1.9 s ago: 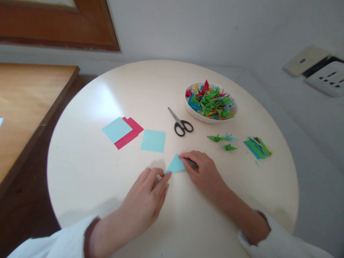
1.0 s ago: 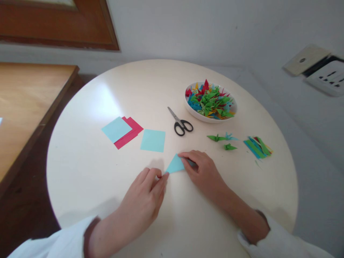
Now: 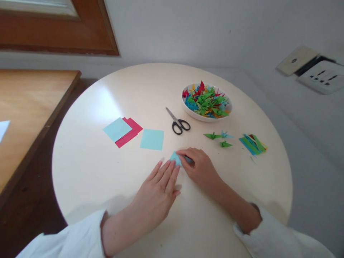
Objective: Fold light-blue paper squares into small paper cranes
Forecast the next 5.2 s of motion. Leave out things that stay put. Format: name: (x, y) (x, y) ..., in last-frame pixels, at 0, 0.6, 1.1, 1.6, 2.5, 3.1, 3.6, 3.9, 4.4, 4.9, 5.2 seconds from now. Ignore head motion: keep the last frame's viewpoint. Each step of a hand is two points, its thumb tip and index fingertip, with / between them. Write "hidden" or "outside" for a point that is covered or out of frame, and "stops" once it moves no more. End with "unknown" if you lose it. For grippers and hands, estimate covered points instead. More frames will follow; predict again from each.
folded light-blue paper square: (175, 161) (176, 159) (176, 160) (178, 160) (176, 160) (176, 160) (179, 160) (182, 165) (180, 168) (175, 173) (177, 171)
left hand: (179, 189)/(180, 168) (182, 185)/(181, 164) (184, 182)/(185, 164) (187, 178)/(191, 163) (163, 183)/(166, 169) (163, 183)/(166, 167) (164, 184)/(166, 167) (164, 184)/(166, 167) (170, 184)/(179, 172) (169, 182)/(171, 181) (172, 183)/(171, 184)
right hand: (181, 157)/(175, 156) (180, 157)/(176, 155) (186, 156)/(182, 152) (201, 162)/(188, 156) (186, 176)/(179, 166) (191, 169)/(188, 162) (187, 162)/(186, 159) (187, 167)/(187, 165) (183, 175)/(178, 174) (179, 189)/(174, 179) (191, 179)/(180, 174)

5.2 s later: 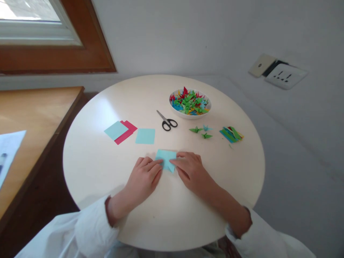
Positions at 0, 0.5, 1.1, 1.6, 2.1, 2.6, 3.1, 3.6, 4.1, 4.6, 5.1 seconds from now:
left hand: (162, 169)/(163, 171) (160, 167)/(162, 169) (157, 164)/(158, 171) (157, 163)/(156, 171) (157, 164)/(154, 174) (156, 164)/(156, 169) (155, 165)/(165, 158) (156, 164)/(164, 157) (156, 164)/(164, 156) (156, 165)/(163, 156) (151, 164)/(163, 156)
right hand: (179, 166)/(169, 162) (174, 161)/(171, 164) (170, 158)/(171, 163) (169, 156)/(171, 162) (168, 157)/(172, 162) (168, 157)/(171, 162) (168, 157)/(171, 162) (167, 157)/(172, 162) (171, 156)/(174, 157) (181, 161)/(173, 158) (164, 179)/(163, 168)

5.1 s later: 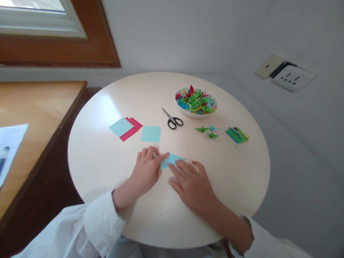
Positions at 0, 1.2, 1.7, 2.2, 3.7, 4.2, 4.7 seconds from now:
left hand: (156, 162)/(168, 154) (158, 160)/(169, 155) (163, 164)/(168, 154) (162, 164)/(169, 154) (162, 167)/(160, 155) (163, 166)/(168, 160) (164, 168)/(171, 167)
right hand: (170, 177)/(169, 166) (165, 185)/(161, 171) (174, 177)/(174, 165) (184, 172)/(181, 161) (183, 169)/(182, 155) (180, 167)/(175, 158) (181, 170)/(173, 162)

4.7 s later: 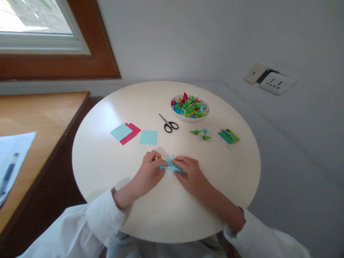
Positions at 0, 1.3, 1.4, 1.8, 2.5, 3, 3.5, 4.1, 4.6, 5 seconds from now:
folded light-blue paper square: (170, 165) (168, 147) (169, 145) (169, 140) (170, 140) (169, 138) stops
left hand: (161, 169)/(168, 168) (156, 151)/(162, 147) (157, 150)/(163, 145) (164, 142)/(165, 142) (165, 142)/(163, 139) (168, 141)/(166, 141) (170, 141)/(162, 146) (166, 141)/(161, 145) stops
right hand: (177, 171)/(170, 163) (177, 147)/(174, 147) (177, 145)/(174, 145) (174, 142)/(172, 141) (171, 143)/(174, 138) (169, 143)/(172, 136) (168, 144)/(170, 136) (167, 144)/(169, 135) (168, 142)/(170, 135) (168, 141)/(171, 137)

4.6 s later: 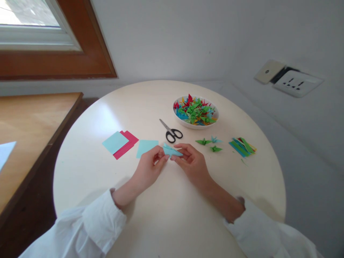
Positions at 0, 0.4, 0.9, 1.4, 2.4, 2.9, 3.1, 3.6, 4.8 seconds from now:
left hand: (168, 156)/(162, 161) (170, 156)/(164, 161) (171, 156)/(164, 161) (172, 155)/(169, 158) (172, 155)/(171, 154) (174, 159)/(171, 159) (173, 158)/(172, 160) (172, 160)/(171, 166) (174, 159)/(169, 163)
right hand: (171, 157)/(174, 148) (171, 157)/(174, 150) (172, 156)/(176, 152) (173, 155)/(178, 149) (173, 156)/(178, 149) (172, 158)/(173, 156) stops

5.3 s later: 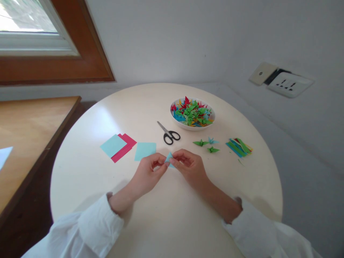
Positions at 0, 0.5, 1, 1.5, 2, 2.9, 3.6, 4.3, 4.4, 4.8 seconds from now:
left hand: (171, 163)/(167, 169) (171, 160)/(166, 166) (169, 160)/(168, 165) (168, 160)/(168, 165) (170, 161)/(169, 166) (170, 160)/(170, 164) (168, 160)/(173, 161) (170, 163)/(169, 157) stops
right hand: (169, 160)/(170, 160) (170, 159)/(172, 161) (173, 156)/(175, 160) (175, 155)/(176, 159) (176, 155)/(176, 158) (171, 159)/(173, 161) (171, 159)/(172, 161) (173, 156)/(171, 160) stops

